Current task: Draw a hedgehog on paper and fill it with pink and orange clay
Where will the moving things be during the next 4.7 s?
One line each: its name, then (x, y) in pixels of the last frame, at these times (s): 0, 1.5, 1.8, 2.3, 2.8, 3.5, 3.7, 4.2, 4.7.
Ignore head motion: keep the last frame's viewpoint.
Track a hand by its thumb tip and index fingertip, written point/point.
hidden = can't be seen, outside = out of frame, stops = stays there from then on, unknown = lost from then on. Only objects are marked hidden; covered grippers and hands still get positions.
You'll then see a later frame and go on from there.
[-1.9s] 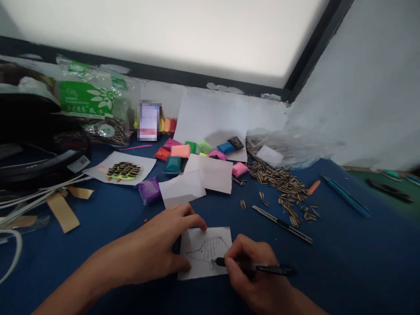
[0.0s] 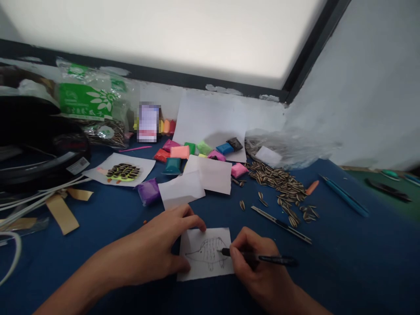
black pen: (258, 257) (267, 254) (262, 257) (261, 257) (261, 259) (263, 258) (264, 258) (267, 258) (260, 263)
right hand: (232, 247)/(235, 261) (239, 240)/(244, 256) (234, 245)/(240, 259) (235, 244)/(239, 258) (234, 247)/(240, 260) (237, 244)/(242, 257) (237, 245)/(244, 261) (240, 245)/(244, 259) (233, 253)/(239, 266)

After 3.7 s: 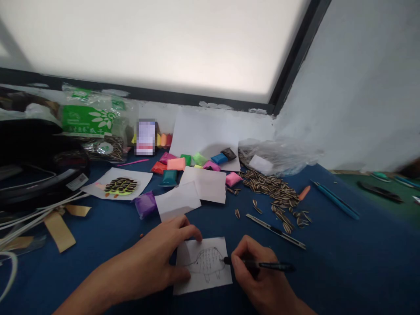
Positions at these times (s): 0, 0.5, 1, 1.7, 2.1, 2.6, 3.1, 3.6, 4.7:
black pen: (258, 264) (260, 264) (254, 269) (252, 272) (257, 269) (255, 269) (254, 272) (258, 267) (259, 269)
right hand: (231, 253)/(238, 268) (234, 253)/(239, 267) (228, 261)/(234, 274) (227, 263)/(232, 276) (231, 260)/(236, 272) (231, 262)/(236, 275) (231, 264)/(237, 278) (233, 255)/(237, 270) (232, 263)/(240, 275)

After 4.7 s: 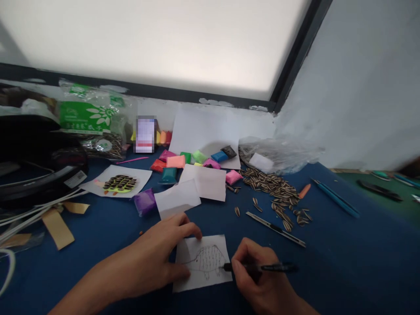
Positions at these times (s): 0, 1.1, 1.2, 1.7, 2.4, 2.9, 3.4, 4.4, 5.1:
black pen: (259, 267) (261, 264) (262, 264) (264, 261) (262, 257) (278, 274) stops
paper with hedgehog drawing: (202, 262) (202, 262) (202, 262) (202, 262) (202, 262) (204, 264) (205, 241) (209, 248) (210, 247)
small blank white paper: (177, 199) (177, 199) (177, 199) (177, 199) (177, 199) (177, 199) (177, 199) (177, 199) (189, 198)
left hand: (182, 269)/(198, 246) (179, 269)/(198, 245) (178, 269)/(198, 246) (181, 263)/(197, 236) (183, 242)/(190, 236) (182, 245)/(190, 237) (192, 226)/(199, 223) (191, 230)/(198, 227) (171, 202)/(182, 196)
right hand: (232, 261)/(240, 273) (236, 256)/(241, 268) (235, 258)/(242, 271) (243, 239)/(231, 236) (255, 258)/(247, 262) (221, 232)/(221, 233) (224, 220)/(223, 221) (231, 217)/(229, 218) (209, 199)/(209, 188)

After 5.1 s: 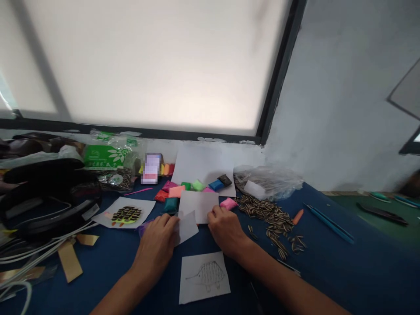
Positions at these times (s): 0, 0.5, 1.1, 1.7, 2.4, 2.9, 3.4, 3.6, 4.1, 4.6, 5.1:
small blank white paper: (186, 227) (179, 227) (190, 242) (192, 242) (199, 237) (202, 232) (200, 236) (202, 236) (194, 232) stops
small pinkish-white paper: (205, 207) (207, 202) (211, 196) (216, 198) stops
bag of orange clay: hidden (197, 217) (197, 217) (194, 218) (197, 214) (199, 212) (195, 213) (194, 210) (206, 236) (212, 234) (214, 235)
bag of pale pink clay: hidden hidden (178, 219) (176, 219) (169, 217) stops
left hand: (170, 231)/(180, 224) (174, 220)/(176, 220) (176, 238)/(188, 229) (178, 238)/(192, 233) (199, 251)/(202, 238) (199, 250)/(205, 235) (200, 246)/(208, 232) (195, 240)/(205, 229) (190, 256)/(196, 257) (188, 253)/(196, 260) (190, 252)/(198, 256)

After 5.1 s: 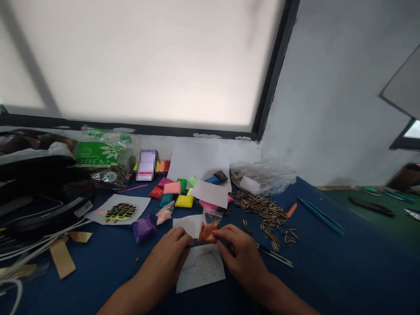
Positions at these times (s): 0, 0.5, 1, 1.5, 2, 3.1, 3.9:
paper with hedgehog drawing: (200, 267) (200, 267) (194, 283) stops
bag of orange clay: (209, 228) (208, 236) (209, 231) (201, 217) (199, 209) stops
bag of pale pink clay: (165, 214) (165, 214) (165, 214) (169, 210) (180, 224) (199, 243) (198, 245)
left hand: (186, 246)/(194, 250) (185, 249)/(191, 256) (183, 247)/(191, 251) (172, 210)/(170, 215) (188, 222)/(187, 222) (204, 245)/(207, 250) (206, 237)/(205, 242)
right hand: (219, 240)/(208, 236) (216, 246)/(207, 245) (217, 242)/(209, 242) (212, 242)/(199, 226) (207, 246)/(193, 234) (210, 244)/(210, 255) (209, 242)/(208, 259)

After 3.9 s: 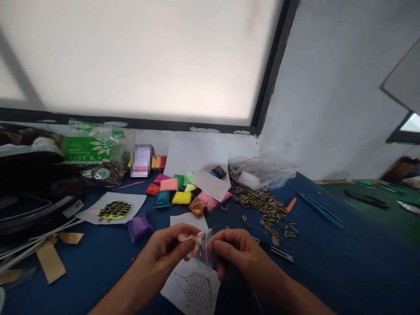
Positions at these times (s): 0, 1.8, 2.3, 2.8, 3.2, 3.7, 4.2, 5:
bag of pale pink clay: (197, 244) (197, 249) (196, 253) (197, 255) (197, 257) (197, 260) (186, 238) (176, 223)
small lump of pale pink clay: hidden hidden hidden hidden hidden hidden (228, 226) (217, 240)
left hand: (205, 237)/(204, 241) (211, 244)/(206, 247) (215, 244)/(199, 256) unknown
right hand: (208, 242)/(207, 258) (205, 254)/(202, 249) (202, 267)/(200, 260) (206, 257)/(205, 264) (211, 254)/(209, 259) (215, 256)/(214, 267) (223, 222)/(217, 221) (210, 240)/(208, 240)

